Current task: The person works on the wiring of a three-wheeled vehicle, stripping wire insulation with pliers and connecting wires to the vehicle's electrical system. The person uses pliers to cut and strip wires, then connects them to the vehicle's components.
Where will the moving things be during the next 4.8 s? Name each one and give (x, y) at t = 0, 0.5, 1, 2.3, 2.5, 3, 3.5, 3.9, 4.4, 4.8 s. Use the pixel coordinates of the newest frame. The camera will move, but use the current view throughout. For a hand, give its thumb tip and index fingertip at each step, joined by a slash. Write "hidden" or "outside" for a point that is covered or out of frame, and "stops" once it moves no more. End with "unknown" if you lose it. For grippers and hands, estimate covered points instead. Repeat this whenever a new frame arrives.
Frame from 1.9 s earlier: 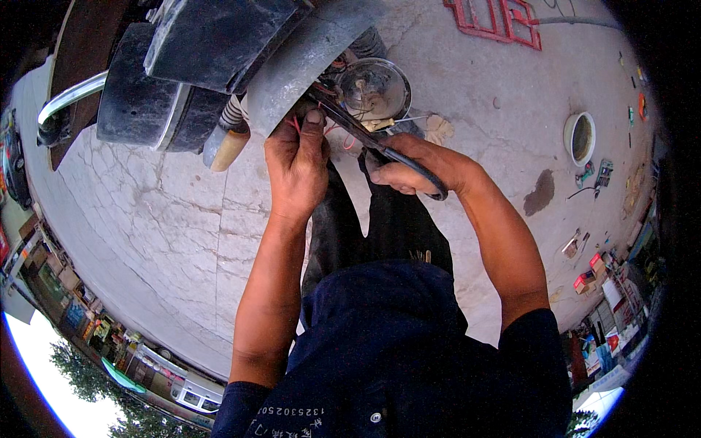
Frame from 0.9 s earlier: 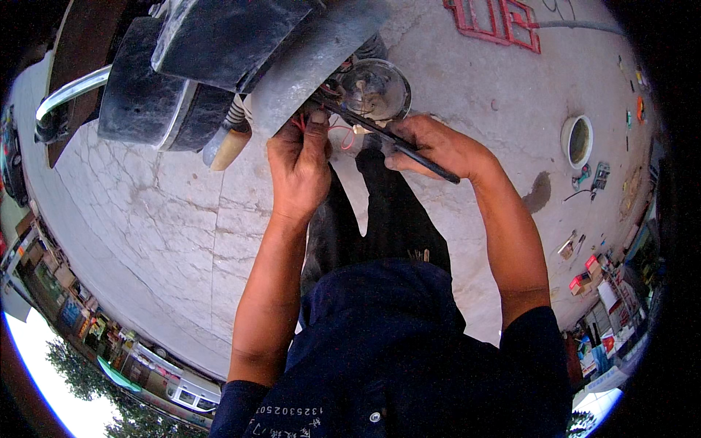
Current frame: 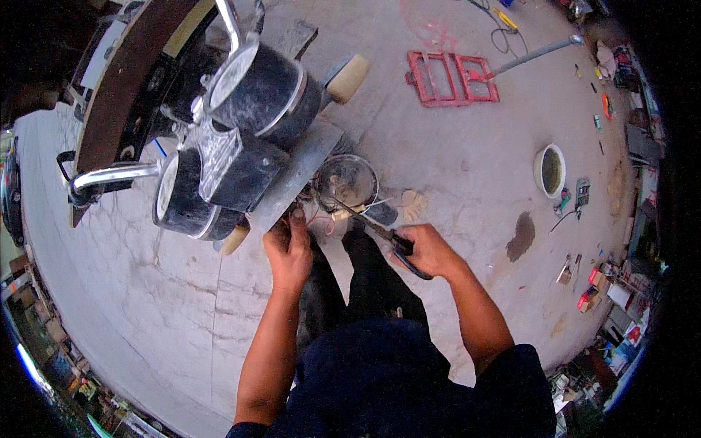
large black-handled scissors: (383, 232) (404, 202) (333, 145) (85, 188) (57, 203) (136, 96) (197, 85) (170, 83) stops
thin red wire: (320, 222) (290, 221) (316, 215) (286, 249) (290, 240) (285, 241) (292, 237) (285, 241) (279, 232) (275, 224)
left hand: (298, 211)/(303, 206) (298, 214)/(301, 212) (320, 214)/(310, 201) (330, 212)/(327, 213) (329, 212)/(327, 202) (330, 217)/(328, 209) (335, 222)/(337, 224) (329, 216)/(325, 212) (296, 225)/(299, 220) (290, 213)/(293, 205)
right hand: (390, 256)/(398, 245) (402, 234)/(411, 215) (445, 178)/(436, 99) (141, 109)/(147, 83) (107, 102)/(118, 67) (195, 25)/(208, 16) (234, 58)/(248, 48) (178, 11)/outside (323, 219)/(320, 210) (306, 210)/(300, 195)

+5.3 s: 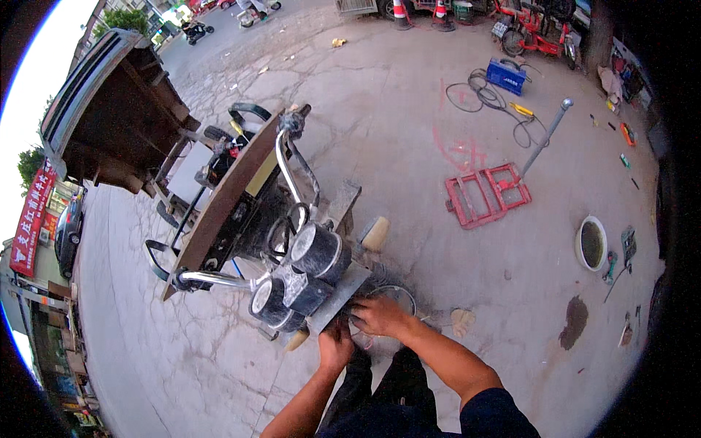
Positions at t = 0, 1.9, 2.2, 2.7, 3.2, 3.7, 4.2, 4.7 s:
thin red wire: hidden (337, 331) (360, 333) (335, 333) (337, 332) (342, 330) (340, 319) (340, 318)
left hand: (344, 320)/(347, 313) (344, 328)/(349, 327) (343, 327)/(348, 331) (343, 328)/(345, 327) (346, 330)/(346, 328) (351, 332)/(355, 329) (357, 319)/(353, 308) (358, 317)/(355, 310)
right hand: (353, 323)/(354, 315) (348, 327)/(355, 315) (369, 309)/(371, 308) (355, 325)/(353, 323) (352, 324)/(348, 325) (360, 328)/(360, 322) (365, 321)/(366, 317) (364, 323)/(365, 315)

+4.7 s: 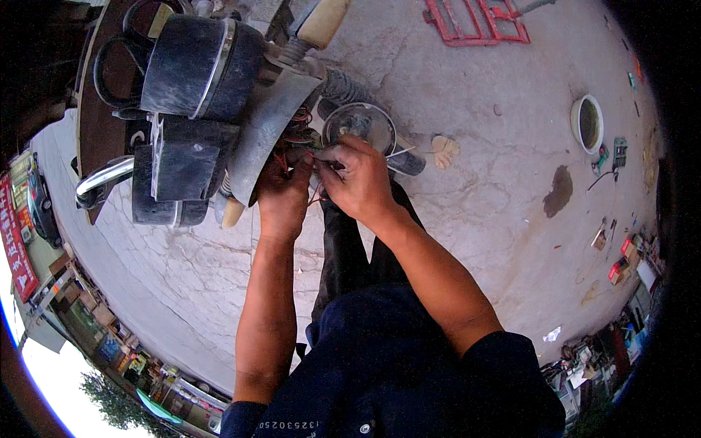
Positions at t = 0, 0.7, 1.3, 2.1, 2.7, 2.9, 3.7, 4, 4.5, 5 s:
thin red wire: (285, 163) (298, 158) (301, 156) (295, 163) hidden hidden (306, 176) (295, 186) (303, 181) (298, 179)
left hand: (311, 157)/(306, 146) (313, 158)/(311, 142) (308, 157)/(307, 143) (314, 156)/(311, 147) (332, 159)/(324, 144) (333, 156)/(321, 140) (321, 165)/(319, 157) (312, 167)/(314, 168) (311, 169)/(309, 178) (311, 170)/(309, 167)
right hand: (323, 167)/(322, 154) (328, 162)/(326, 153) (324, 160)/(328, 155) (325, 161)/(323, 154) (337, 160)/(333, 151) (335, 156)/(331, 144) (335, 161)/(328, 159) (318, 162)/(310, 154) (324, 166)/(312, 158) (325, 147)/(322, 132)

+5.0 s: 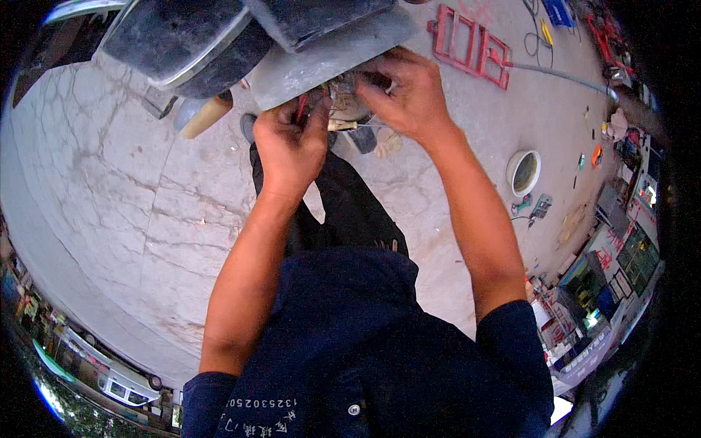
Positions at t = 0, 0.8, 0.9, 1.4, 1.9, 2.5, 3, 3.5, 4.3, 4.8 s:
thin red wire: (301, 107) (302, 82) (301, 84) (301, 80) (303, 84) (307, 81) (314, 87) (310, 84) (314, 77) (309, 80)
left hand: (323, 103)/(320, 99) (334, 83)/(330, 73) (339, 81)/(333, 66) (336, 82)/(333, 74) (337, 84)/(332, 79) (328, 85)/(326, 78) (334, 91)/(333, 83) (331, 84)/(323, 92) (335, 80)/(332, 74) (334, 83)/(327, 76)
right hand: (356, 86)/(358, 71) (338, 99)/(346, 91) (337, 102)/(345, 93) (341, 94)/(351, 86) (344, 94)/(348, 87) (346, 95)/(350, 88) (349, 103)/(354, 91) (348, 99)/(347, 87) (348, 92)/(348, 87) (345, 97)/(345, 86)

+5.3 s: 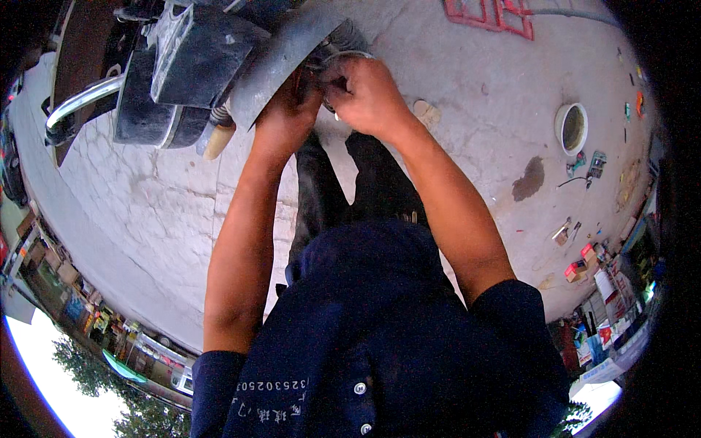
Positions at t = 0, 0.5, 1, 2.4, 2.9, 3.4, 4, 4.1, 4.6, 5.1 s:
thin red wire: (298, 84) (297, 83) (301, 82) (292, 89) (299, 123) (332, 141) (315, 101) (316, 101) (316, 100) (309, 104)
left hand: (318, 85)/(315, 69) (317, 83)/(311, 66) (317, 86)/(311, 65) (304, 83)/(302, 75) (313, 114)/(315, 125) (318, 136)/(338, 133) (331, 81)/(326, 73) (331, 81)/(323, 72) (327, 82)/(315, 70) (326, 87)/(317, 74)
right hand: (333, 89)/(330, 80) (328, 90)/(326, 85) (326, 90)/(326, 86) (324, 90)/(322, 86) (334, 97)/(333, 94) (344, 117)/(342, 119) (361, 85)/(360, 84) (361, 84)/(359, 81) (354, 79)/(347, 67) (341, 82)/(335, 76)

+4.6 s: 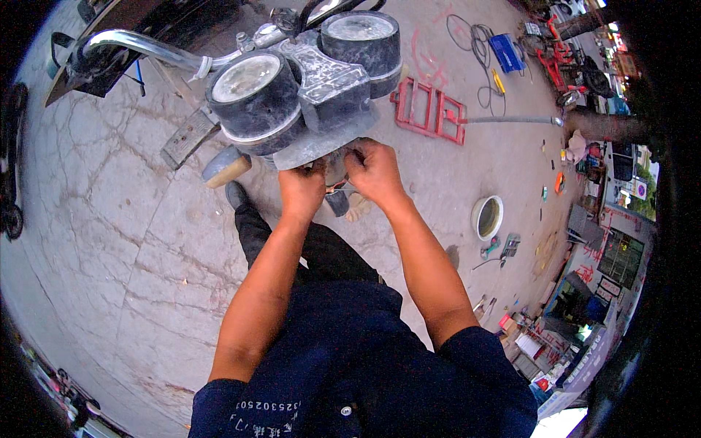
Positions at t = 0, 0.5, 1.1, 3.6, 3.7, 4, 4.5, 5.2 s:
thin red wire: (310, 168) (304, 169) (297, 170) (228, 386) (210, 384) (108, 333) (116, 232) (82, 243)
left hand: (324, 155)/(317, 143) (323, 159)/(318, 146) (314, 157)/(314, 149) (281, 416)/outside (269, 418)/outside (177, 388)/(164, 417) (149, 317)/(143, 298) (102, 292)/(96, 282)
right hand: (349, 157)/(344, 147) (337, 157)/(331, 152) (329, 155)/(326, 152) (333, 410)/(340, 393) (319, 413)/(326, 399) (215, 398)/(225, 395) (182, 298)/(176, 287) (106, 277)/(91, 278)

